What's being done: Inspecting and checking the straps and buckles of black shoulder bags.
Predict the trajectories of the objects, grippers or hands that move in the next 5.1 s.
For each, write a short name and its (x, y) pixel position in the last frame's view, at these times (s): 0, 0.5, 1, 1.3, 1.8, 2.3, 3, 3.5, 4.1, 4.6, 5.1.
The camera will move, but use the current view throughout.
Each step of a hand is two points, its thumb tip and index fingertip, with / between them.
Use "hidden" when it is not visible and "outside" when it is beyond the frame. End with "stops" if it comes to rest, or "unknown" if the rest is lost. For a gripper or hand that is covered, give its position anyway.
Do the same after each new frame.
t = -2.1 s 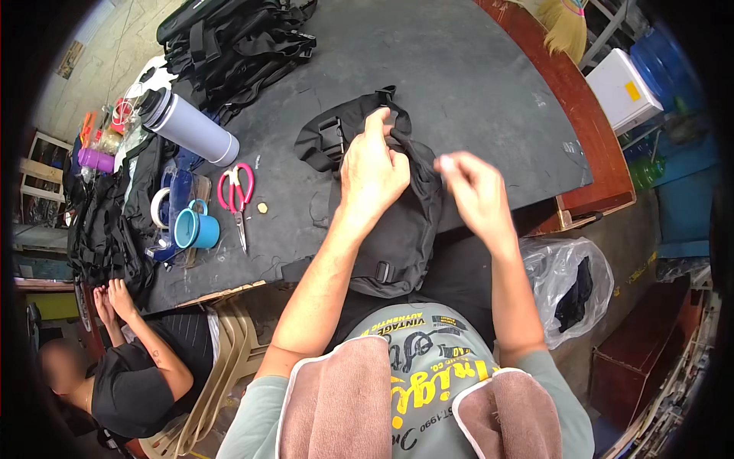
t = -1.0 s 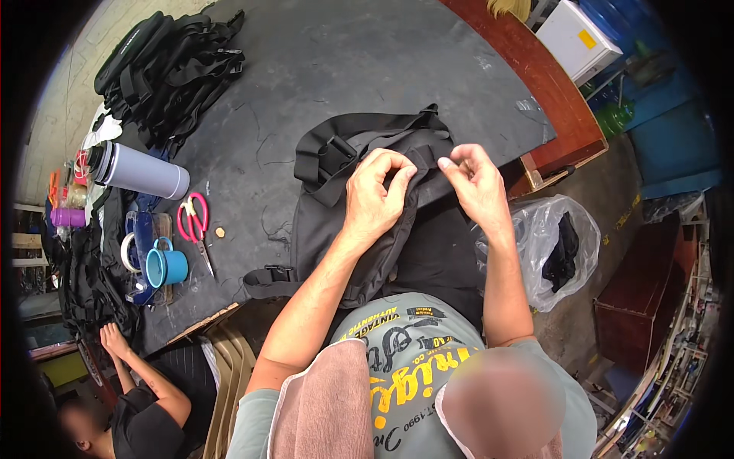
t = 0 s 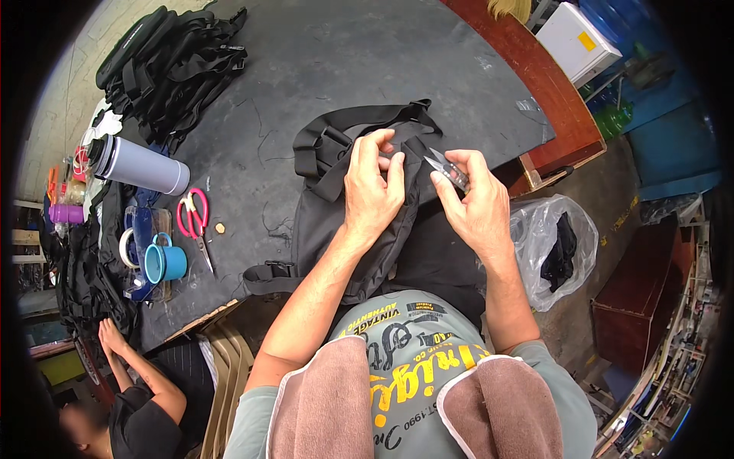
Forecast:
black Yamaha shoulder bag: (347, 218) (349, 218) (349, 219) (360, 221) (363, 220) (360, 224) (334, 230) (346, 231) (340, 240) stops
small thread snips: (448, 171) (430, 158) (430, 165) (433, 169) (453, 160) (443, 140) (406, 177) (405, 179) (381, 196) (375, 195) (374, 175)
left hand: (396, 156)/(390, 139) (395, 150)/(393, 148) (394, 153)/(392, 149) (379, 149)/(380, 138) (386, 156)/(389, 129) (387, 148)/(374, 130) (290, 189)/(280, 208) (338, 175)/(333, 173) (331, 181)/(330, 185) (320, 164)/(322, 152) (330, 162)/(332, 161)
right hand: (438, 174)/(450, 158) (417, 160)/(423, 143) (416, 163)/(421, 154) (415, 163)/(422, 154) (434, 160)/(439, 150) (424, 158)/(410, 139) (387, 178)/(394, 178) (384, 180)/(394, 170) (358, 195)/(373, 186) (357, 195)/(370, 189) (359, 177)/(373, 168)

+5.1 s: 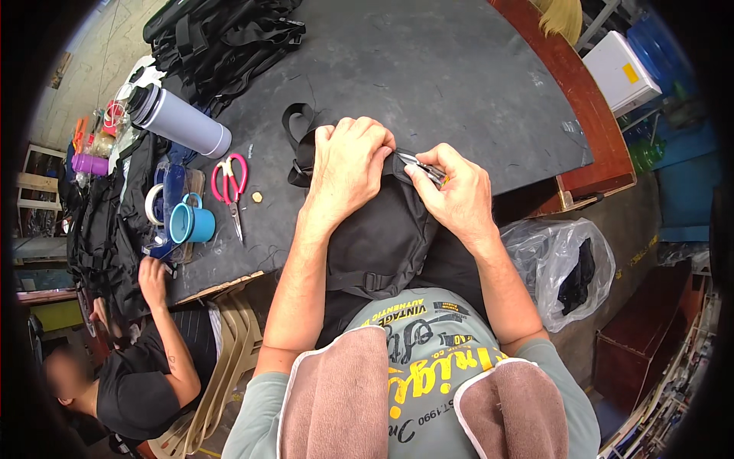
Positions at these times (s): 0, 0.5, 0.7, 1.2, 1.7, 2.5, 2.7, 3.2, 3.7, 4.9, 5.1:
black Yamaha shoulder bag: (378, 224) (379, 224) (360, 215) (375, 215) (388, 210) (389, 187) (387, 148) (366, 184) (350, 198) stops
small thread snips: (424, 169) (422, 168) (421, 179) (451, 205) (488, 226) (496, 258) (447, 268) (463, 239) (475, 216) (469, 223) (472, 223)
left hand: (383, 149)/(385, 148) (377, 134)/(380, 133) (285, 104)/(291, 102) (350, 154)/(345, 128) (343, 126)/(330, 105) (373, 22)/(363, 14) outside (460, 171)/(461, 144) (447, 228)/(437, 200) (442, 218)/(442, 213) (451, 222)/(448, 215)
right hand: (410, 168)/(424, 162) (407, 170)/(422, 160) (411, 186)/(423, 174) (440, 201)/(438, 191) (476, 230)/(479, 215) (483, 253)/(483, 252) (431, 262)/(434, 256) (471, 236)/(477, 242) (464, 217)/(478, 204) stops

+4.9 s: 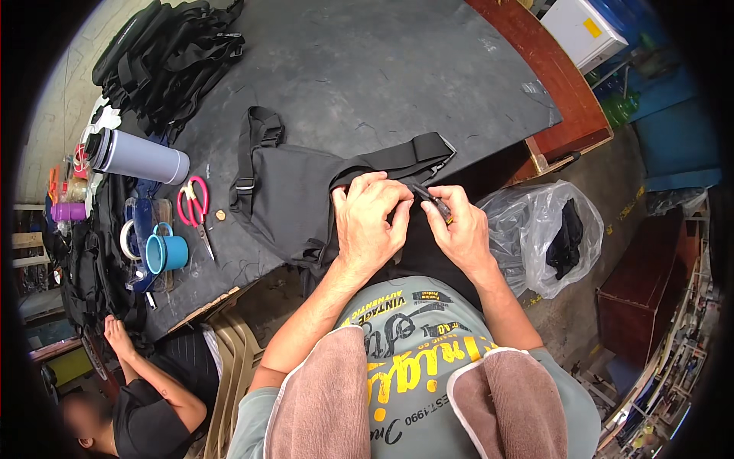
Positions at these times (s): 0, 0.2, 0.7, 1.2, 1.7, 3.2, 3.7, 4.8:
black Yamaha shoulder bag: (307, 204) (306, 205) (303, 198) (313, 200) (307, 202) (294, 131) (303, 144) (300, 146)
small thread snips: (436, 203) (438, 204) (503, 182) (446, 181) (428, 181) (491, 148) (464, 148) (452, 155)
left hand: (405, 203)/(404, 198) (412, 207)/(407, 200) (406, 232)/(397, 207) (408, 166)/(402, 151) (396, 154)/(389, 153) (294, 41)/(276, 39) (413, 146)/(415, 135) (356, 122)/(362, 109)
right hand: (426, 206)/(435, 190) (426, 203)/(437, 186) (482, 179)/(501, 159) (428, 178)/(440, 159) (416, 179)/(426, 171) (475, 149)/(477, 163) (452, 151)/(459, 132) (440, 157)/(443, 143)

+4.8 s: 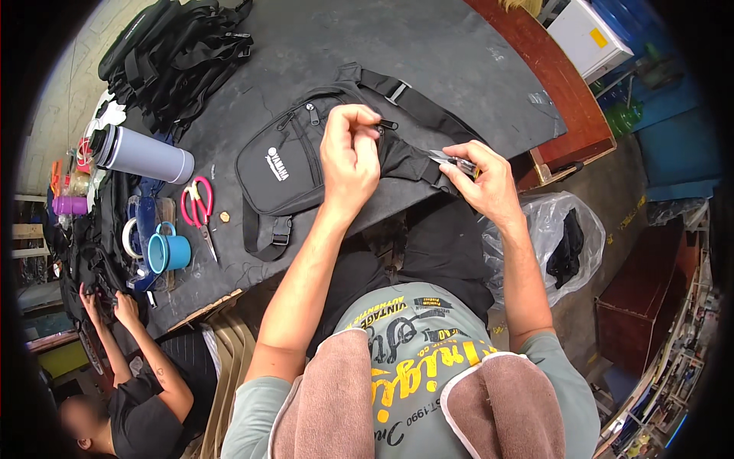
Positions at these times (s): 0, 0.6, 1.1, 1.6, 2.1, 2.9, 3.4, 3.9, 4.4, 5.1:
black Yamaha shoulder bag: (307, 151) (316, 152) (314, 149) (320, 153) (348, 184) (387, 145) (398, 154) outside (147, 26) (134, 32)
small thread snips: (458, 164) (449, 189) (445, 189) (459, 176) (421, 137) (462, 55) (475, 55) (552, 90) hidden hidden
left hand: (364, 129)/(371, 116) (403, 187)/(403, 182) (404, 185)/(404, 181) (324, 92)/(319, 82) (344, 107)/(344, 118) (344, 152)/(286, 99) (320, 170)/(343, 157) unknown
right hand: (446, 166)/(449, 152) (435, 193)/(440, 177) (431, 189)/(436, 176) (440, 179)/(449, 159) (395, 139)/(405, 130) (438, 58)/(427, 60) (449, 55)/(440, 56) (540, 71)/(527, 65) (554, 139)/(546, 139) (522, 250)/(519, 253)

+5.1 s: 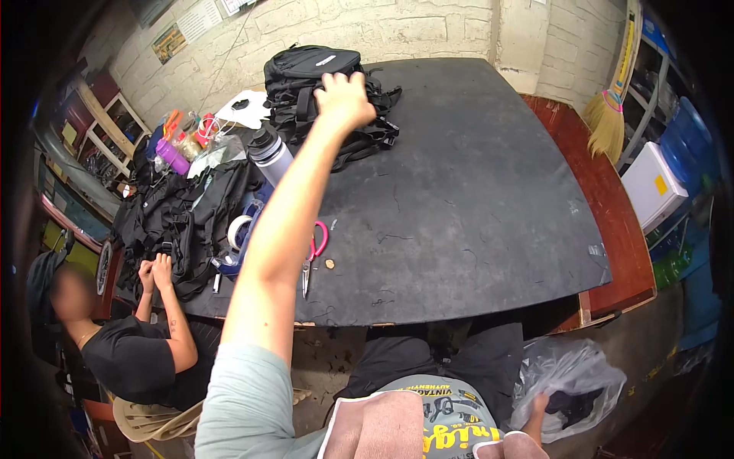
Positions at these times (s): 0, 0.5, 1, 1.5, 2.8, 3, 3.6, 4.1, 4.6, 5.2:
black shoulder bag: hidden hidden hidden (570, 404) (461, 236) (449, 265) (396, 261) (390, 261) stops
small thread snips: hidden hidden hidden hidden (505, 300) (498, 324) (506, 293) (490, 292) (492, 288) (494, 286)
left hand: (363, 106)/(356, 77) (485, 331)/(502, 301) (473, 326)/(494, 301) (478, 332)/(500, 304) (436, 297)/(456, 271) (404, 317)/(414, 298) (462, 276)/(467, 255) (461, 276)/(463, 265) (456, 257)/(455, 256) (447, 262)/(451, 260)
right hand: (545, 387)/(542, 390) (544, 373)/(547, 371) (532, 382)/(537, 388) (553, 393)/(553, 404) (490, 299)/(493, 293) (486, 322)/(487, 318) (493, 290)/(506, 278) (477, 289)/(482, 289) (480, 286)/(493, 279) (484, 286)/(496, 278)

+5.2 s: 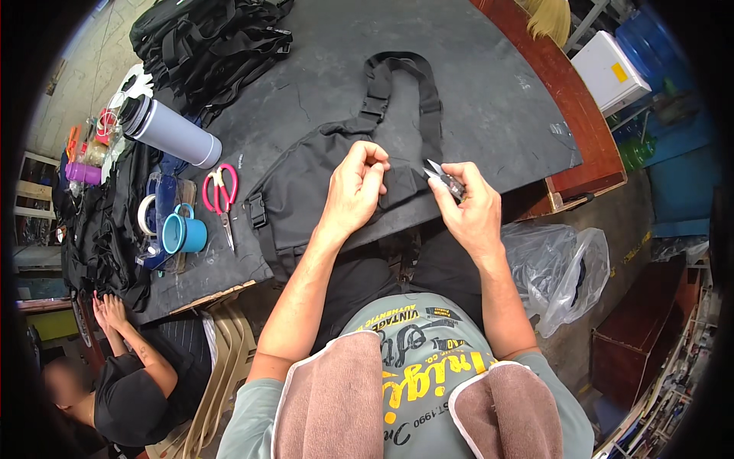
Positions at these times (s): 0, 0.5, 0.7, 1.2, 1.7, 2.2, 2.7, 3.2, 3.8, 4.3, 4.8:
black shoulder bag: (315, 186) (314, 189) (313, 190) (315, 192) (323, 201) (338, 202) (336, 204) (337, 203) (338, 201) (338, 203) (331, 197)
small thread snips: (446, 180) (439, 189) (432, 186) (434, 182) (436, 217) (429, 163) (418, 153) (413, 154) (409, 145) (406, 140) (466, 183)
left hand: (381, 164)/(386, 160) (398, 167)/(400, 158) (396, 165)/(398, 158) (383, 148)/(386, 144) (366, 170)/(365, 147) (377, 134)/(370, 133) (377, 134)/(370, 130) (377, 133)/(371, 131) (368, 130)/(356, 133) (365, 110)/(365, 119) (369, 263)/(369, 212)
right hand: (434, 182)/(446, 171) (425, 189)/(436, 179) (418, 187)/(429, 177) (416, 187)/(427, 172) (429, 224)/(436, 213) (406, 156)/(420, 155) (396, 149)/(410, 152) (393, 151)/(407, 152) (395, 141)/(409, 138) (390, 137)/(406, 134) (456, 190)/(458, 167)

